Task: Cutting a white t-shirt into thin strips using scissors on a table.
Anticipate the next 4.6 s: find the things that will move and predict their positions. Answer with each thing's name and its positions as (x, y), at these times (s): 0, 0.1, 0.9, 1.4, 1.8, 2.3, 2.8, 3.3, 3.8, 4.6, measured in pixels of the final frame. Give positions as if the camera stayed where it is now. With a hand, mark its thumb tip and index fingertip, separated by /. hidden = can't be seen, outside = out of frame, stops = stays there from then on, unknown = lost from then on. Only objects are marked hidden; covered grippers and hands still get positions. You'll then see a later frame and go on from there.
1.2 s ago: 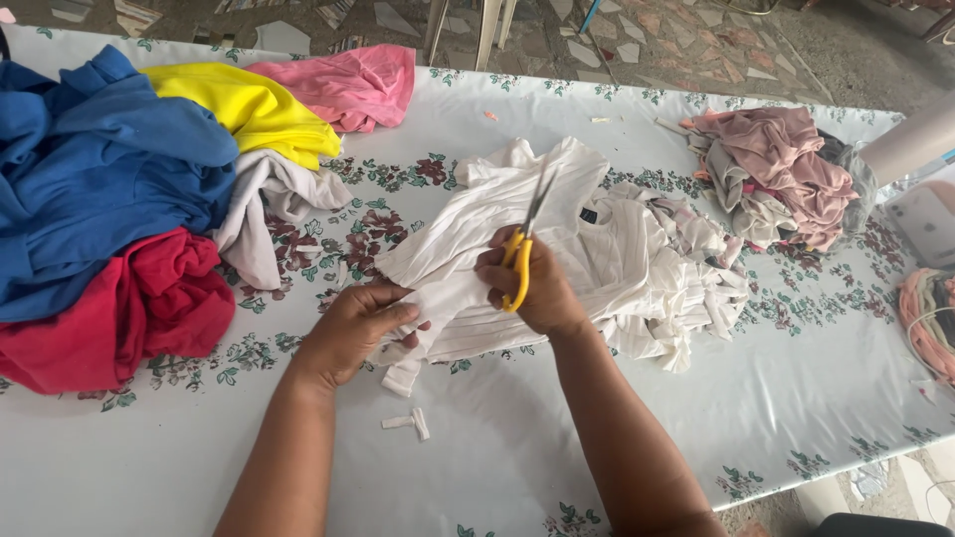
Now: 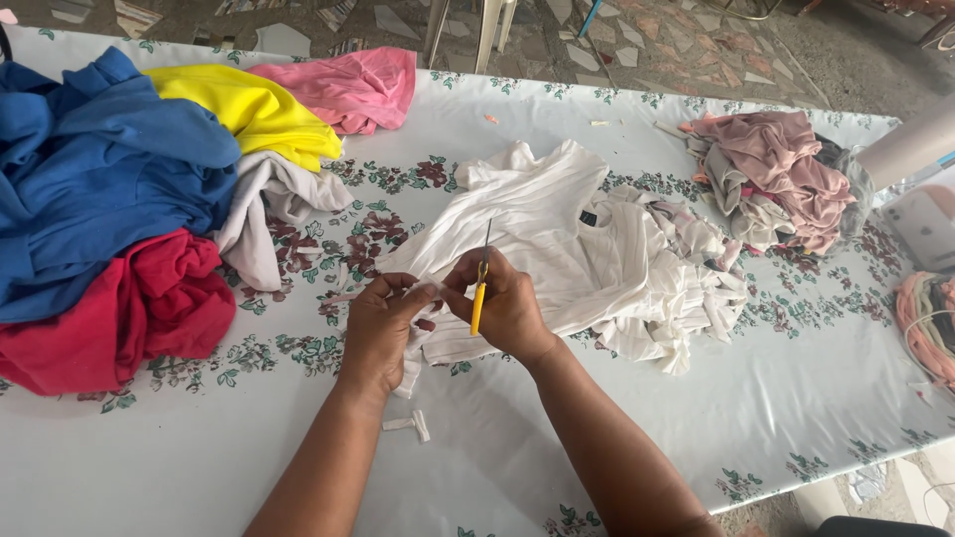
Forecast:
yellow-handled scissors: (482, 277) (477, 280) (499, 264) (503, 259) (458, 304) (457, 309) (459, 306) (457, 311) (454, 317) (479, 261)
white fabric strip: (424, 306) (422, 304) (423, 297) (425, 298) (401, 302) (400, 302) (399, 305) (393, 312) (397, 320) (329, 302)
left hand: (434, 288)/(417, 283) (440, 289)/(416, 277) (439, 310)/(421, 312) (436, 293)/(426, 283) (406, 279)/(379, 252) (402, 277)/(373, 253) (405, 280)/(375, 254) (405, 288)/(394, 266) (411, 305)/(407, 288) (302, 244)/(287, 214)
right hand: (442, 294)/(460, 271) (443, 292)/(458, 272) (448, 295)/(468, 276) (451, 288)/(469, 267) (444, 349)/(437, 305) (443, 362)/(437, 308) (453, 355)/(441, 309) (455, 357)/(444, 324) (451, 364)/(440, 330) (450, 292)/(461, 256)

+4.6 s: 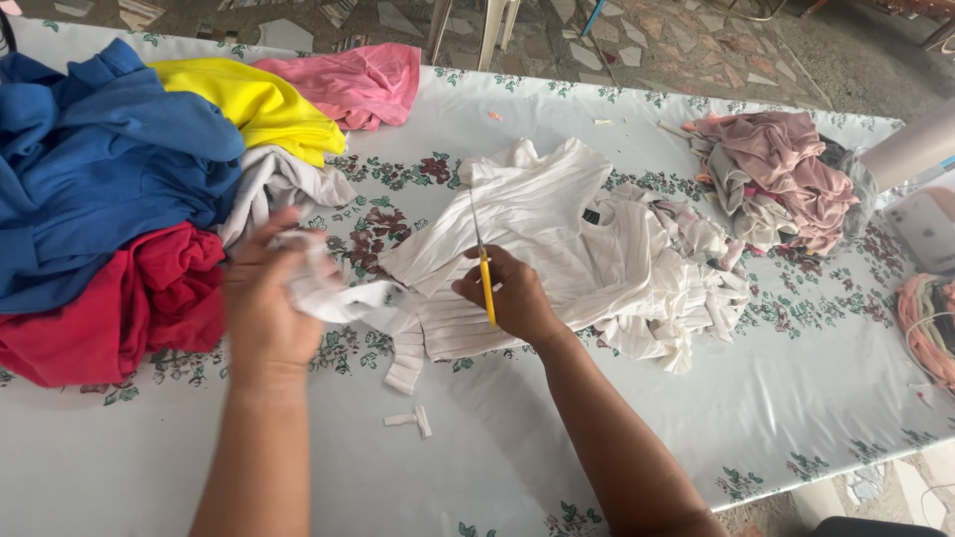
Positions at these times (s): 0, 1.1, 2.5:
yellow-handled scissors: (483, 260) (465, 275) (468, 299)
white fabric strip: (334, 298) (336, 311) (417, 286)
left hand: (308, 240)/(293, 210) (437, 299)/(437, 290) (396, 260)/(394, 240)
right hand: (454, 290)/(466, 254) (449, 278)/(440, 292) (460, 346)/(439, 288)

